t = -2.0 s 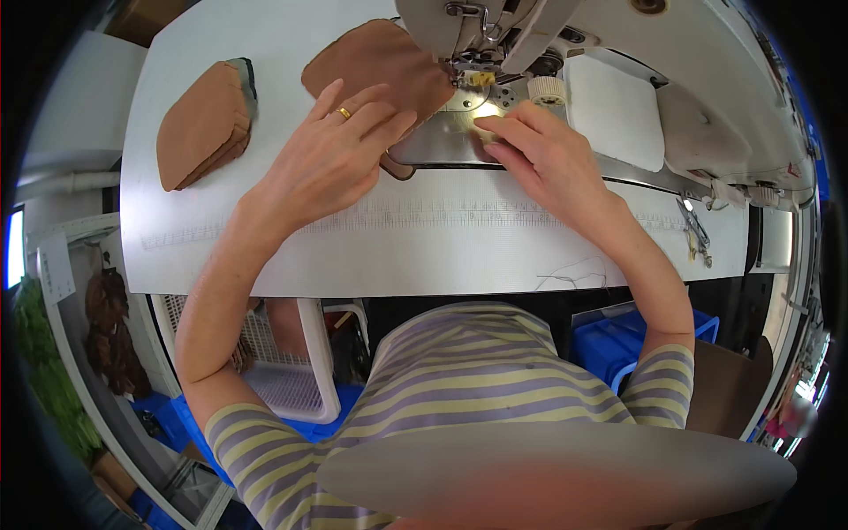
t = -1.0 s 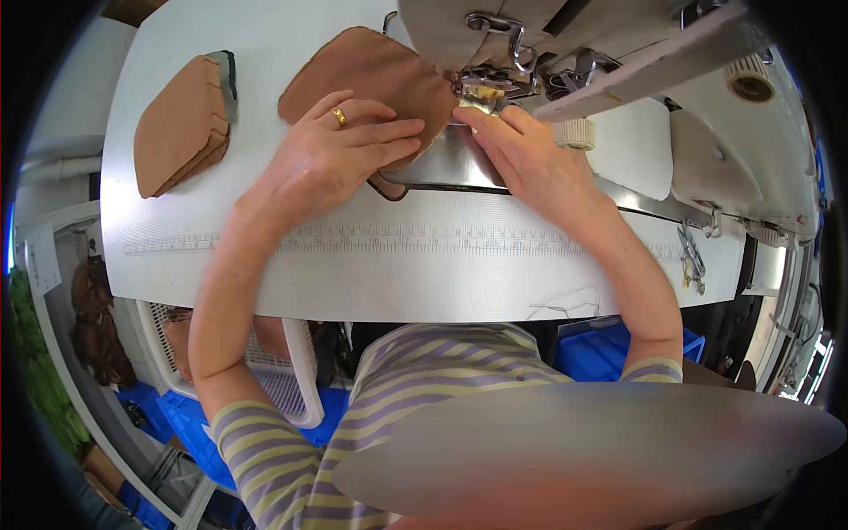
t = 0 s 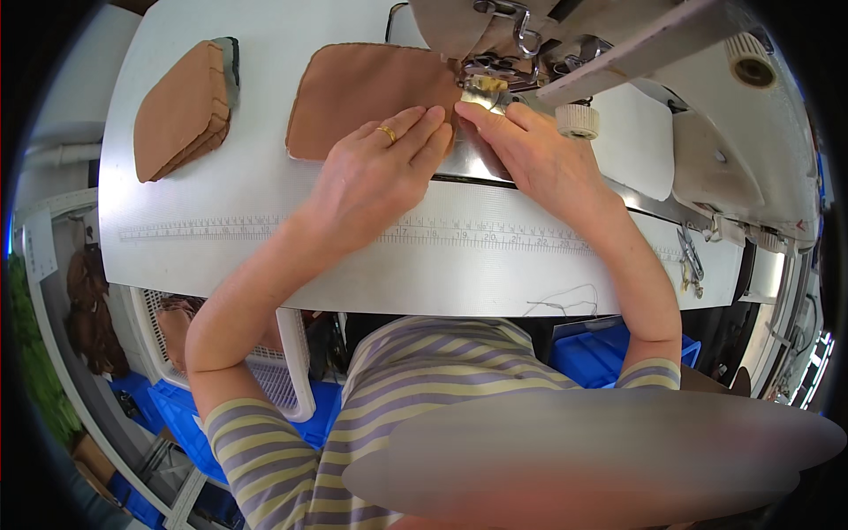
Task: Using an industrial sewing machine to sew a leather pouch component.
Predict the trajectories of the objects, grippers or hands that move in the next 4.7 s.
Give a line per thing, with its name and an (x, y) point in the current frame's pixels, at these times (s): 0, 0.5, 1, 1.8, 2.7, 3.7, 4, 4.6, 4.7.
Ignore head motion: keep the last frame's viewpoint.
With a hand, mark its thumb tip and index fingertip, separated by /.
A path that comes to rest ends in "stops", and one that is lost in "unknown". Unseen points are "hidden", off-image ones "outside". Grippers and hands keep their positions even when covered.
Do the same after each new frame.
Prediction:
brown leather pouch panel with stitched edge: (371, 105) (380, 101) (378, 76) (371, 99) (390, 130) (392, 76) (385, 57) (371, 89) (370, 90)
left hand: (414, 156)/(442, 125) (397, 165)/(442, 135) (404, 139)/(442, 101) (442, 118)/(459, 90) (398, 213)/(422, 175) (404, 142)/(441, 116) (407, 117)/(445, 88) (434, 131)/(447, 92) (444, 130)/(455, 93)
right hand: (488, 139)/(463, 107) (491, 148)/(462, 120) (487, 135)/(465, 114) (503, 129)/(495, 115) (488, 144)/(463, 116) (488, 144)/(461, 123) (496, 123)/(477, 100) (506, 121)/(487, 99) (507, 121)/(492, 100)

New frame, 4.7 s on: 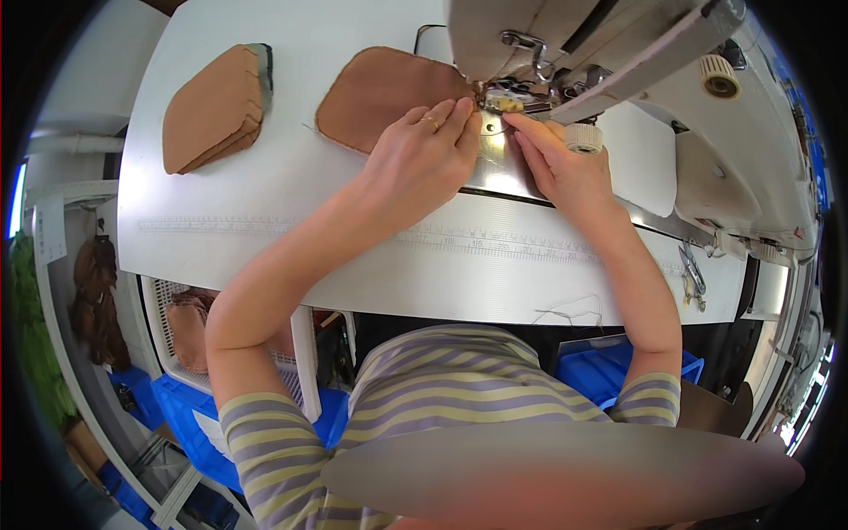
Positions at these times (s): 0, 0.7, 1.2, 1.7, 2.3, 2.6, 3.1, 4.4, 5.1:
brown leather pouch panel with stitched edge: (395, 106) (366, 156) (319, 258) (280, 315) (275, 330) stops
brown leather pouch panel: hidden hidden hidden hidden (212, 101) (222, 94) (224, 97) (340, 234) (382, 241)
left hand: (463, 147)/(474, 112) (409, 157)/(393, 91) (297, 308)/(295, 279) (277, 318)/(265, 306) (214, 123)/(213, 109) (226, 96)/(225, 89) (228, 105)/(227, 94) (339, 220)/(344, 206) (357, 165)/(357, 110)
right hand: (521, 140)/(507, 120) (519, 239)/(518, 185) (590, 292)/(588, 275) (586, 232)/(580, 205) (536, 244)/(528, 223) (408, 223)/(388, 207) (283, 105)/(273, 94) (488, 223)/(481, 202) (622, 162)/(623, 148)

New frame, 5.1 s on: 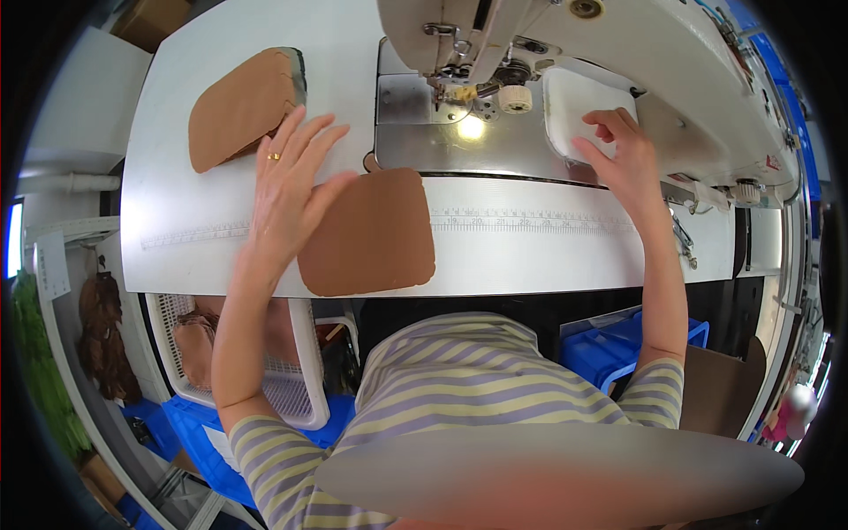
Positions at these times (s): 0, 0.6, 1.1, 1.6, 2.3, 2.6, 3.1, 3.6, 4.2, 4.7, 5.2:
brown leather pouch panel: (367, 233) (367, 233) (502, 319) (367, 387) (411, 235) (401, 219) (398, 222) (402, 219) stops
white lining sheet: (587, 117) (592, 121) (584, 182) (387, 202) (395, 155) (395, 155) (395, 155) (395, 155) hidden hidden hidden
left hand: (338, 168)/(332, 118) (530, 171)/(542, 167) (482, 285)/(500, 278) (353, 355)/(365, 346) (371, 246)/(385, 218) (349, 226)/(357, 204) (351, 230)/(355, 213) (348, 225)/(353, 207) (346, 220)/(350, 205) (340, 209)/(346, 196) (345, 213)/(352, 196)
right hand: (586, 133)/(585, 121) (588, 132)/(585, 137) (573, 231)/(572, 215) (444, 261)/(419, 236) (470, 238)/(474, 186) (456, 201)/(444, 174) (461, 233)/(439, 208) (468, 219)/(456, 196) (468, 219)/(457, 192) (473, 213)/(459, 190) (477, 210)/(465, 184)

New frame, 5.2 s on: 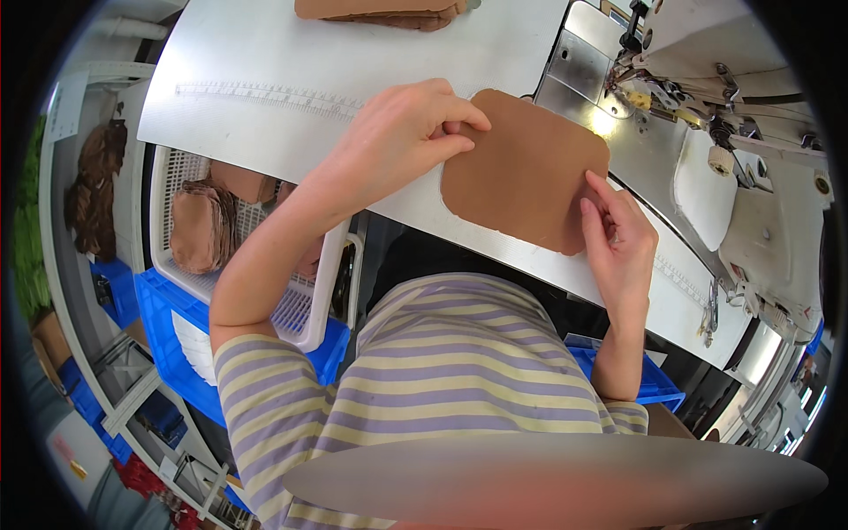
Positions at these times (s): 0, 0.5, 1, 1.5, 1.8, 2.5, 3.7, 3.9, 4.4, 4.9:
brown leather pouch panel: (525, 172) (526, 171) (508, 158) (522, 100) (523, 95) (538, 87) (531, 84) (531, 84) (543, 41) (534, 41)
left hand: (465, 141)/(479, 127) (457, 124)/(477, 105) (545, 177)/(580, 143) (560, 111)/(591, 91) (563, 105)/(589, 87) (546, 101)/(580, 84) (527, 143)/(561, 134) (525, 141)/(558, 134) (540, 98)/(584, 88) (556, 103)/(591, 88)
right hand: (586, 205)/(589, 176) (611, 215)/(620, 185) (616, 213)/(619, 187) (604, 147)/(596, 117) (605, 145)/(597, 109) (610, 138)/(604, 106) (598, 166)/(586, 131) (596, 148)/(591, 112) (595, 142)/(587, 117) (613, 139)/(610, 113)

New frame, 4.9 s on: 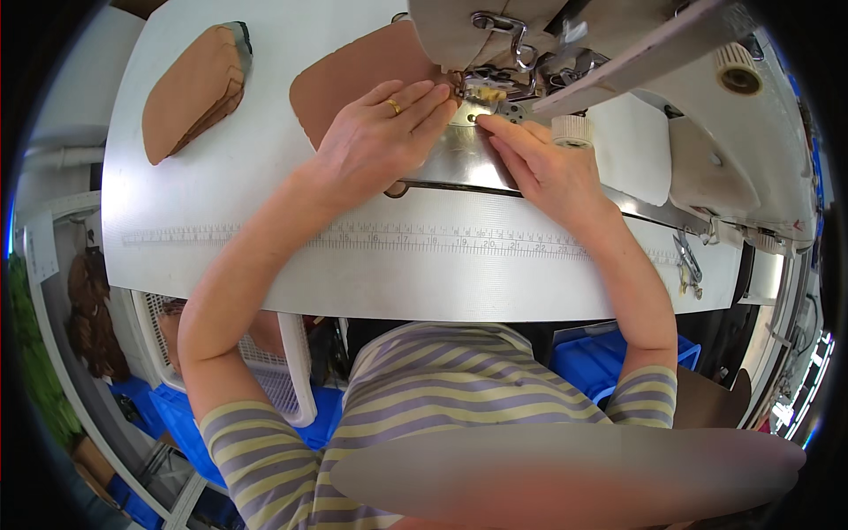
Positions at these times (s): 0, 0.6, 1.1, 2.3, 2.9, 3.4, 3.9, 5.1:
brown leather pouch panel: (370, 87) (372, 115) (391, 151) (388, 77) (374, 112) (379, 126) (377, 84) (371, 111)
left hand: (421, 135)/(448, 102) (366, 159)/(382, 119) (384, 214)/(411, 185) (396, 139)/(435, 105) (406, 150)/(422, 108) (389, 195)/(427, 163) (400, 148)/(441, 107) (365, 187)/(373, 150)
right hand: (493, 143)/(478, 119) (498, 143)/(485, 121) (489, 152)/(466, 126) (497, 141)/(478, 118) (502, 141)/(485, 116) (492, 182)/(461, 165) (494, 131)/(480, 113) (506, 133)/(494, 112)

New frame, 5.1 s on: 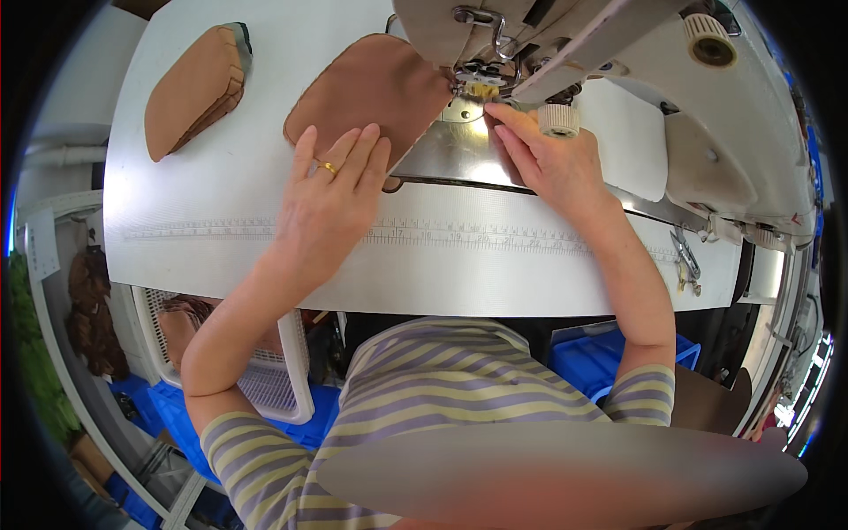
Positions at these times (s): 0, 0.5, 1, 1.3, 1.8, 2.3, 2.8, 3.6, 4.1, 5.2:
brown leather pouch panel: (367, 109) (385, 134) (389, 105) (388, 77) (382, 67) (382, 65) (377, 77) (371, 77) (373, 110) (369, 228)
left hand: (361, 183)/(369, 146) (403, 201)/(419, 179) (399, 179)/(431, 154) (395, 143)/(433, 111) (401, 128)/(435, 99) (425, 109)/(441, 85) (406, 128)/(436, 102) (411, 127)/(441, 97) (426, 140)/(447, 102) (414, 237)/(399, 161)
right hand: (501, 130)/(489, 109) (484, 145)/(457, 116) (484, 163)/(458, 141) (480, 145)/(455, 126) (488, 137)/(465, 114) (487, 130)/(468, 107) (486, 132)/(456, 104) (491, 131)/(469, 106) (494, 134)/(473, 112) (447, 210)/(438, 178)

